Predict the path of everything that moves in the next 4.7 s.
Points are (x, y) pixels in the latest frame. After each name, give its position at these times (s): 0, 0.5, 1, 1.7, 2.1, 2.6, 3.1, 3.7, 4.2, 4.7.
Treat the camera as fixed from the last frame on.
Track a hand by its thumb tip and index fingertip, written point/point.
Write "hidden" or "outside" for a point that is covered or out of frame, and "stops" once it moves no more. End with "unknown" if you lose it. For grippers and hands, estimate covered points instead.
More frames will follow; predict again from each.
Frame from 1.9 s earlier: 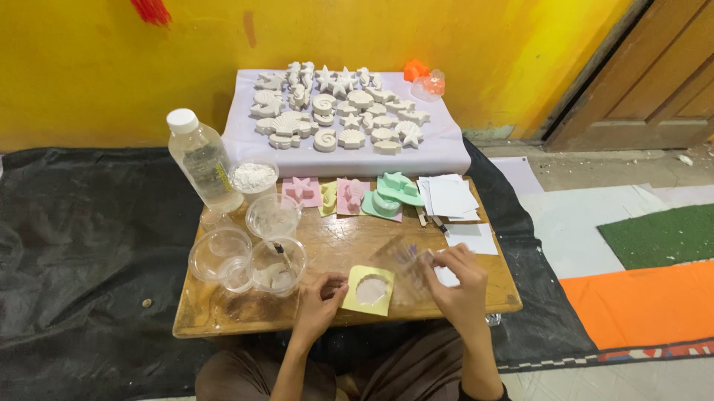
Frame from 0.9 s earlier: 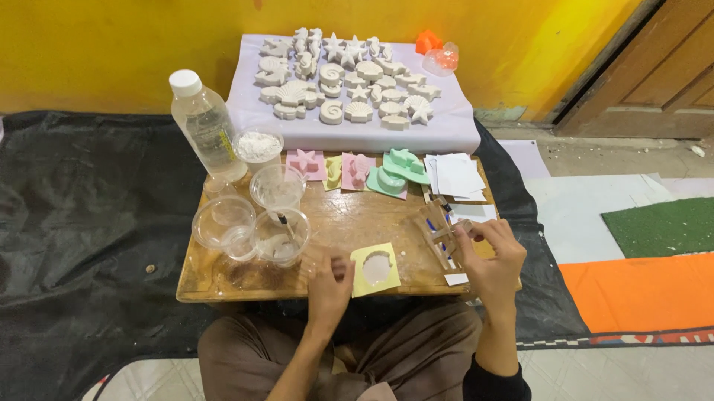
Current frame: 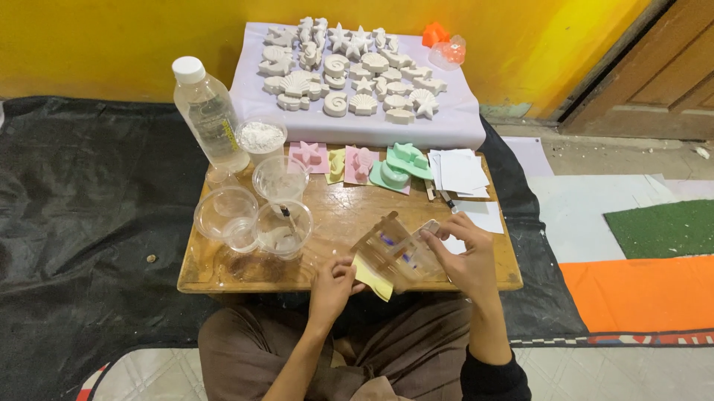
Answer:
yellow square silicone mold filled with plaster: (374, 278) (378, 269) (380, 264) (381, 258) (381, 259) stops
popsicle-stick fence panel: (396, 251) (401, 235) (421, 223) (409, 230) (400, 224) (393, 229) (421, 219) (394, 246) (397, 243) (422, 222)
right hand: (419, 233)/(429, 242) (422, 224)/(428, 234) (430, 218)/(430, 230) (429, 225)/(428, 232) (419, 225)/(419, 237) (408, 227)/(408, 237) (443, 218)/(440, 222) (420, 228)/(422, 240) (423, 229)/(427, 241) (425, 223)/(424, 230)

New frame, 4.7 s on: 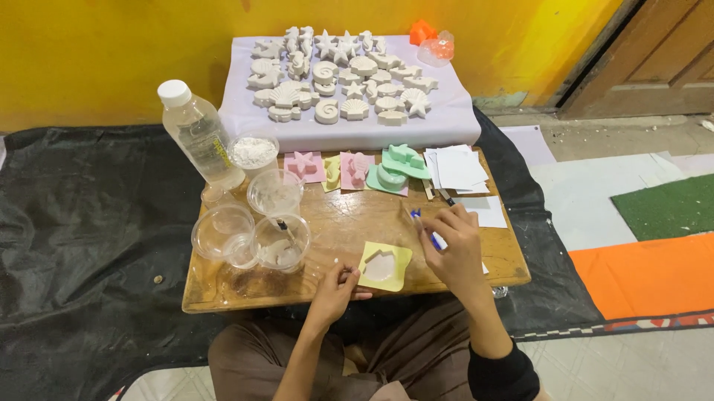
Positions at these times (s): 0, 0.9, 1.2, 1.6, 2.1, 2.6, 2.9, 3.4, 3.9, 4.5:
yellow square silicone mold filled with plaster: (383, 266) (381, 266) (369, 282) (383, 267) (382, 268) (377, 275) (386, 269) (388, 270) (370, 261) (371, 268)
popsicle-stick fence panel: (415, 222) (413, 223) (388, 257) (409, 224) (399, 236) (395, 246) (421, 227) (421, 229) (428, 217) (390, 244)
left hand: (355, 271)/(358, 273) (353, 271)/(357, 273) (355, 274)/(355, 251) (357, 272)/(360, 276) (357, 274)/(360, 276) (355, 273)/(356, 271) (378, 292)/(381, 300) (371, 258)/(365, 251) (351, 268)/(348, 267) (367, 280)/(368, 277)
right hand: (418, 223)/(417, 230) (418, 228)/(420, 237) (408, 236)/(420, 246) (418, 228)/(420, 229) (416, 229)/(422, 237) (414, 228)/(423, 238) (435, 220)/(440, 230) (432, 223)/(436, 239) (429, 216)/(430, 228) (409, 225)/(418, 235)

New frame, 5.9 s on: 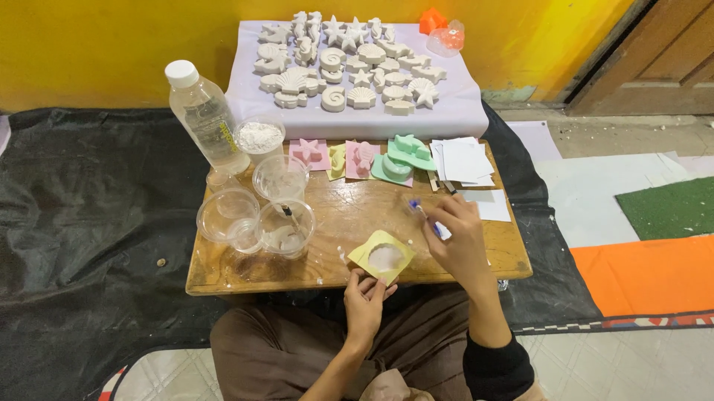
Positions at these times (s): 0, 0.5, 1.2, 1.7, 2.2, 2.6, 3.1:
popsicle-stick fence panel: (418, 212) (421, 213) (408, 237) (429, 222) (426, 210) (393, 238) (420, 221)
left hand: (383, 278)/(378, 275) (392, 282)/(383, 278) (392, 286)/(386, 279) (369, 277)/(366, 284) (359, 256)/(355, 257) (358, 252)/(347, 256) (365, 242)/(359, 233)
right hand: (423, 219)/(419, 216) (429, 216)/(427, 213) (431, 231)/(433, 238) (439, 218)/(443, 228) (435, 209)/(433, 216) (416, 220)/(422, 230) (440, 211)/(443, 218)

